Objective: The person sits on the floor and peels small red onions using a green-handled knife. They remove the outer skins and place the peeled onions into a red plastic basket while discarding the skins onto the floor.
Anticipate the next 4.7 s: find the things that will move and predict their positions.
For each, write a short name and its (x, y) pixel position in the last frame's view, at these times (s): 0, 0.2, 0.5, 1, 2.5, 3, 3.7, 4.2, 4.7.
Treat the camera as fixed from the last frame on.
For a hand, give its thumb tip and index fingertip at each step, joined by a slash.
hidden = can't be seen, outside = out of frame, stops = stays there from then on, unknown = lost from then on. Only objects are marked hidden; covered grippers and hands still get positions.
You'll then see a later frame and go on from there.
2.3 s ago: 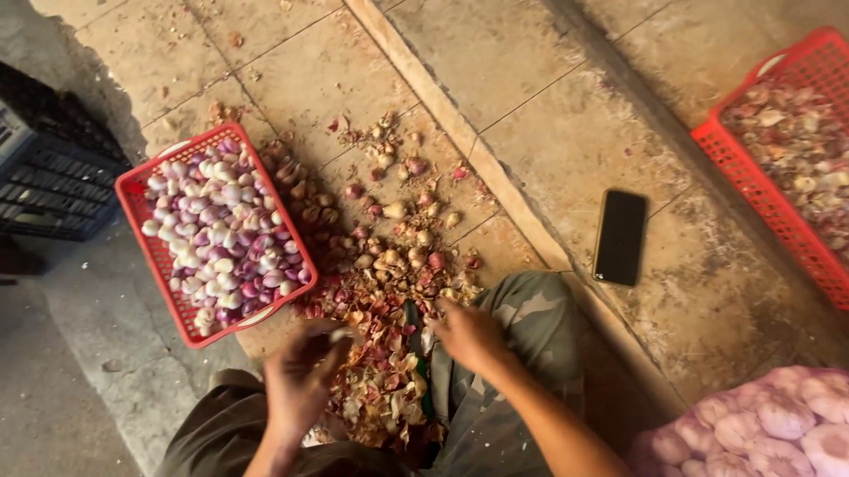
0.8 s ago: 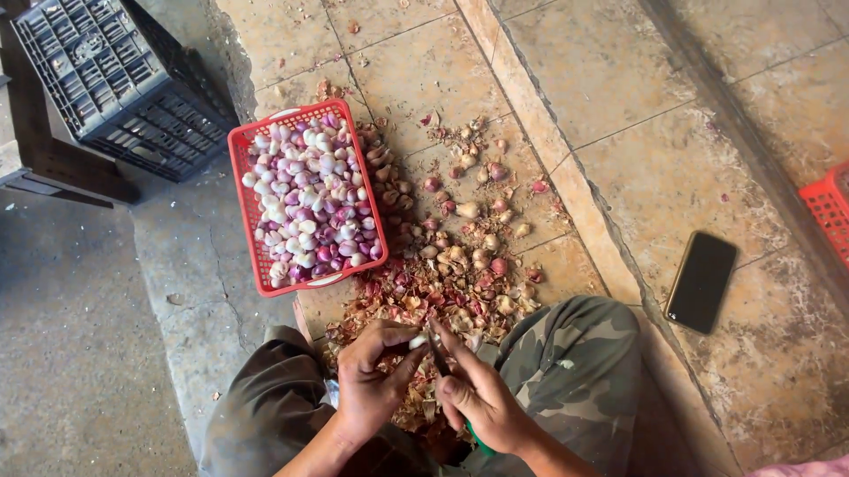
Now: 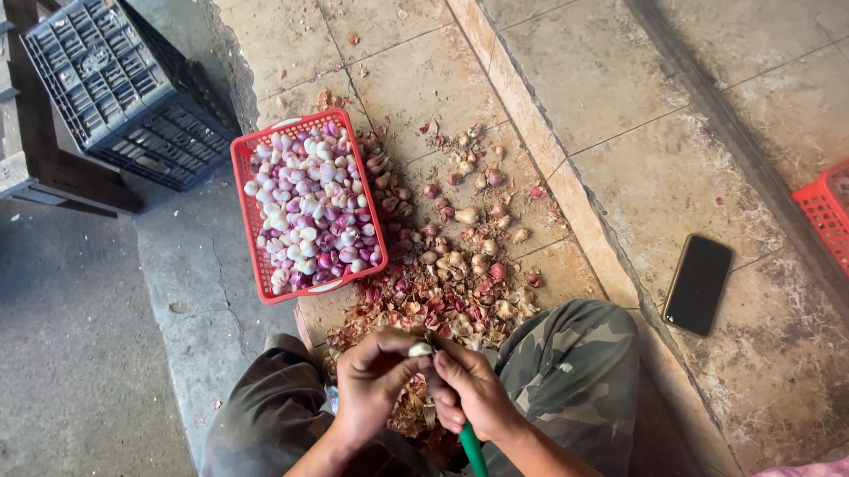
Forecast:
green-handled knife: (458, 413) (473, 393) (468, 400) (455, 407) (499, 376) (511, 362) (481, 396) (432, 436) (456, 441)
small pale onion: (419, 350) (409, 332) (401, 327) (404, 337) hidden hidden hidden hidden hidden
small round pale onion: hidden hidden hidden hidden hidden hidden (417, 335) (392, 406) (396, 406)
left hand: (422, 361)/(418, 344) (408, 346)/(406, 317) (402, 339)/(398, 308) (405, 351)/(397, 335) (379, 262)/(374, 244) (421, 263)/(420, 254) (423, 347)/(418, 318) (404, 419)/(399, 397) (402, 414)/(398, 387)
right hand: (444, 353)/(417, 333) (467, 341)/(447, 311) (460, 359)/(441, 316) (436, 373)/(417, 326) (474, 323)/(474, 297) (491, 321)/(484, 312) (464, 364)/(441, 318) (423, 440)/(403, 383) (441, 407)/(415, 378)

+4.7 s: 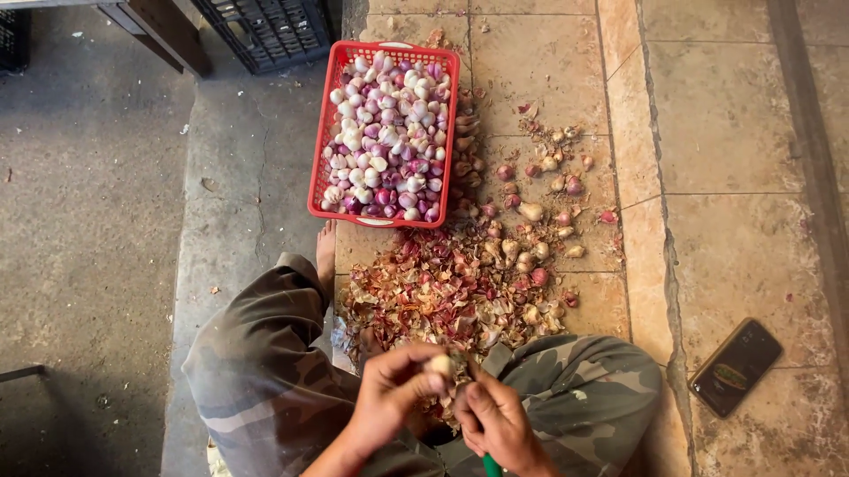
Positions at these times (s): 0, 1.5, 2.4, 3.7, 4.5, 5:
green-handled knife: (480, 424) (461, 398) (467, 409) (471, 405) (496, 405) (474, 415)
small round pale onion: (439, 367) (435, 351) (441, 351) (447, 345) (431, 341) (438, 353)
left hand: (442, 377)/(446, 350) (442, 369)/(428, 341) (443, 370)/(434, 338) (443, 360)/(443, 334) (428, 350)/(432, 325) (443, 368)/(434, 338)
right hand: (477, 386)/(458, 348) (461, 395)/(452, 345) (462, 403)/(457, 342) (475, 386)/(468, 347) (492, 372)/(483, 339) (464, 394)/(454, 344)

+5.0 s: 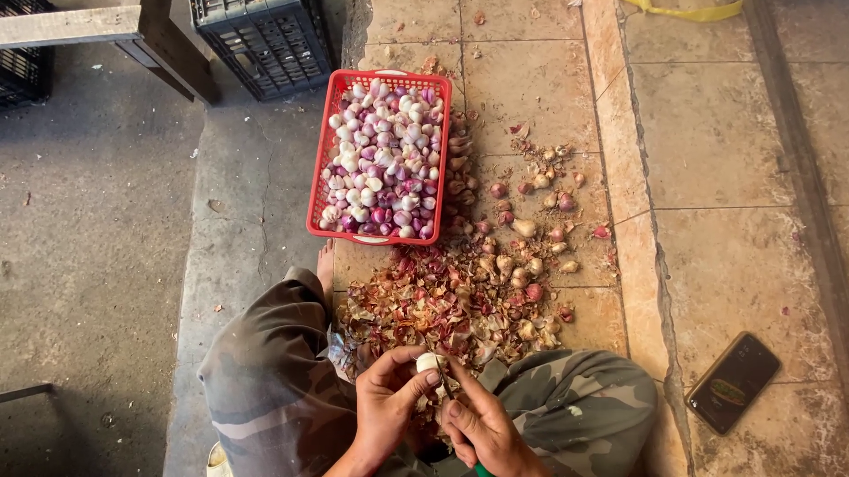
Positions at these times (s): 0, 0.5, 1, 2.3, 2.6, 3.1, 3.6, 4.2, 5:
green-handled knife: (463, 425) (460, 425) (458, 421) (540, 341) (529, 368) (456, 412) (444, 405) (443, 410) (453, 416)
elongated pale onion: (524, 227) (524, 227) (524, 227) (551, 230) (513, 297) (436, 364) (413, 366) (410, 363) (420, 361)
left hand: (433, 379)/(425, 350) (434, 384)/(427, 359) (449, 391)/(446, 373) (529, 251)/(541, 235) (491, 326)/(493, 285) (443, 395)/(441, 346) (434, 394)/(429, 357) (431, 387)/(422, 356) (424, 381)/(415, 346)
right hand: (453, 405)/(444, 355) (450, 399)/(434, 353) (460, 361)/(437, 361) (547, 307)/(537, 283) (534, 349)/(513, 302) (461, 421)/(452, 354) (442, 411)/(441, 353) (445, 389)/(436, 344) (445, 411)/(447, 340)

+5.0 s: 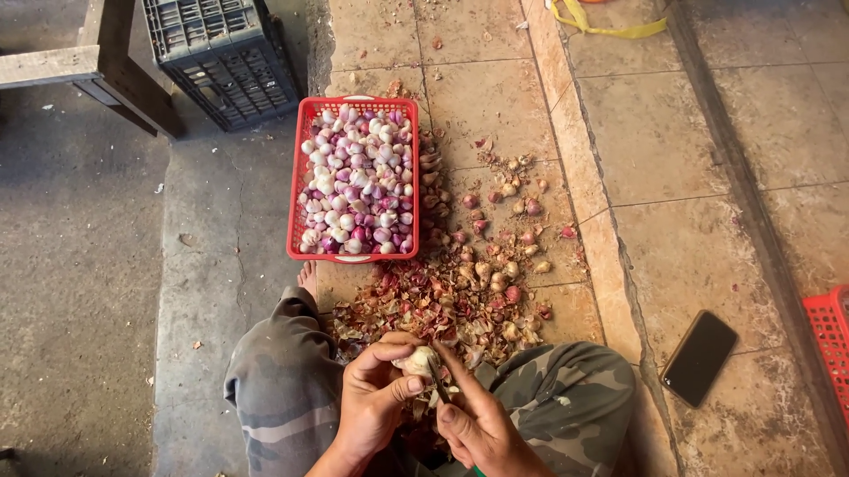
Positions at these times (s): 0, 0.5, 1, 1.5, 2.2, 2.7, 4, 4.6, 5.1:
green-handled knife: (452, 415) (450, 417) (457, 414) (500, 412) (449, 417) (447, 405) (468, 401) (482, 398) (479, 396)
elongated pale onion: (419, 362) (420, 367) (424, 362) (414, 360) (413, 367) (418, 372) (424, 357) (456, 368) (431, 359)
left hand: (421, 386)/(410, 353) (429, 395)/(419, 371) (435, 383)/(421, 337) (418, 386)/(409, 339) (429, 383)/(416, 348) (433, 382)/(420, 347) (423, 371)/(423, 343) (411, 342)/(441, 329) (437, 367)/(439, 339)
right hand: (445, 410)/(439, 344) (448, 392)/(433, 349) (452, 392)/(440, 347) (498, 371)/(485, 348) (446, 405)/(442, 352) (441, 381)/(424, 340) (466, 393)/(446, 343) (462, 388)/(456, 354) (472, 389)/(458, 338)

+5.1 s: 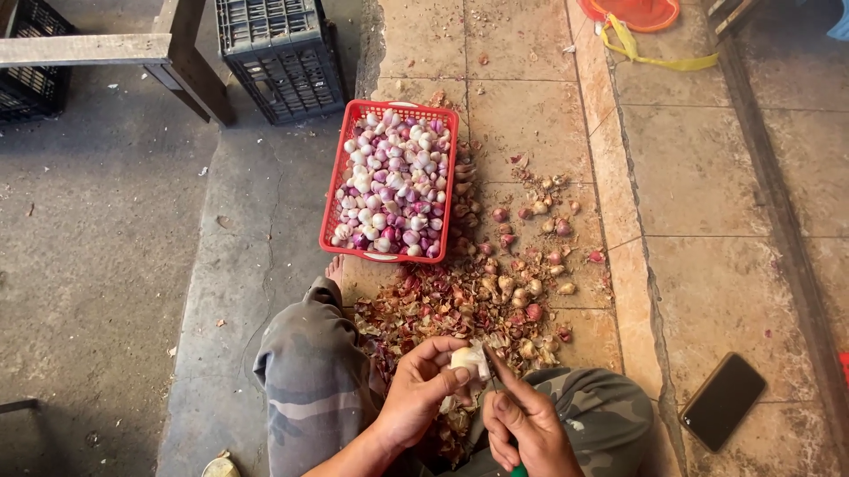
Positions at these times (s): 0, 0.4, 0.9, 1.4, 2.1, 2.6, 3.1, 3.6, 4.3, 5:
green-handled knife: (503, 408) (536, 399) (486, 412) (489, 418) (509, 420) (521, 392) (530, 367) (569, 356) (518, 388) (485, 404)
elongated pale onion: (466, 362) (461, 371) (457, 370) (455, 372) (440, 382) (412, 272) (389, 187) (372, 119) stops
small pinkish onion: (535, 286) (535, 286) (535, 286) (535, 286) (535, 286) (535, 286) (535, 286) (527, 300) (509, 334) (464, 361)
left hand: (464, 373)/(468, 346) (459, 373)/(472, 352) (457, 375)/(469, 350) (452, 371)/(465, 352) (447, 370)/(461, 353) (412, 316)/(424, 302) (421, 167)/(409, 153) (540, 300)/(539, 295) (517, 353)/(514, 324) (471, 376)/(470, 351)
right hand: (497, 399)/(487, 348) (533, 366)/(535, 318) (484, 411)/(478, 363) (486, 421)/(476, 365) (510, 393)/(504, 348) (516, 357)/(514, 333) (535, 337)/(532, 320) (594, 325)/(587, 307) (519, 377)/(508, 332) (493, 367)/(480, 353)

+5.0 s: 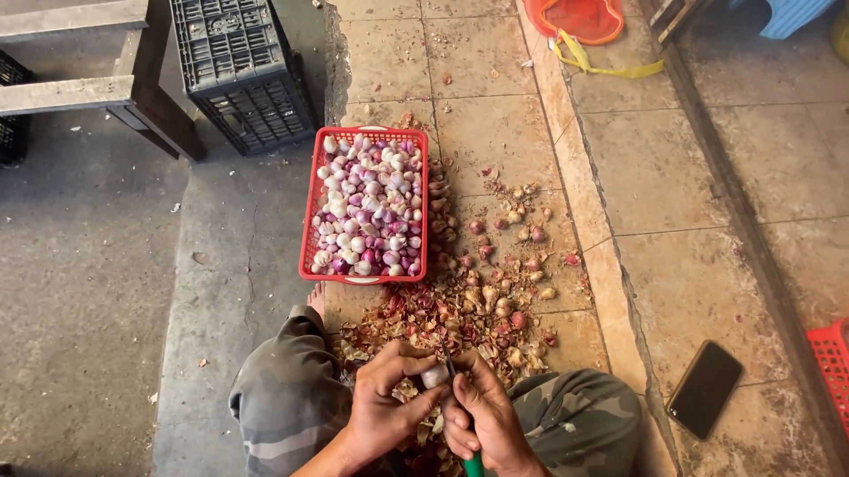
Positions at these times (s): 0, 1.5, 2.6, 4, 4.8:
green-handled knife: (462, 417) (463, 420) (481, 403) (486, 416) (473, 420)
small pinkish onion: (434, 376) (432, 353) (443, 377) (432, 373) (430, 364)
left hand: (443, 390)/(439, 366) (434, 378)/(433, 332) (432, 390)/(446, 353) (435, 392)/(424, 327) (430, 384)/(415, 324)
right hand: (466, 379)/(453, 366) (466, 408)/(459, 342) (494, 382)/(469, 358) (484, 395)/(471, 347) (472, 415)/(456, 359)

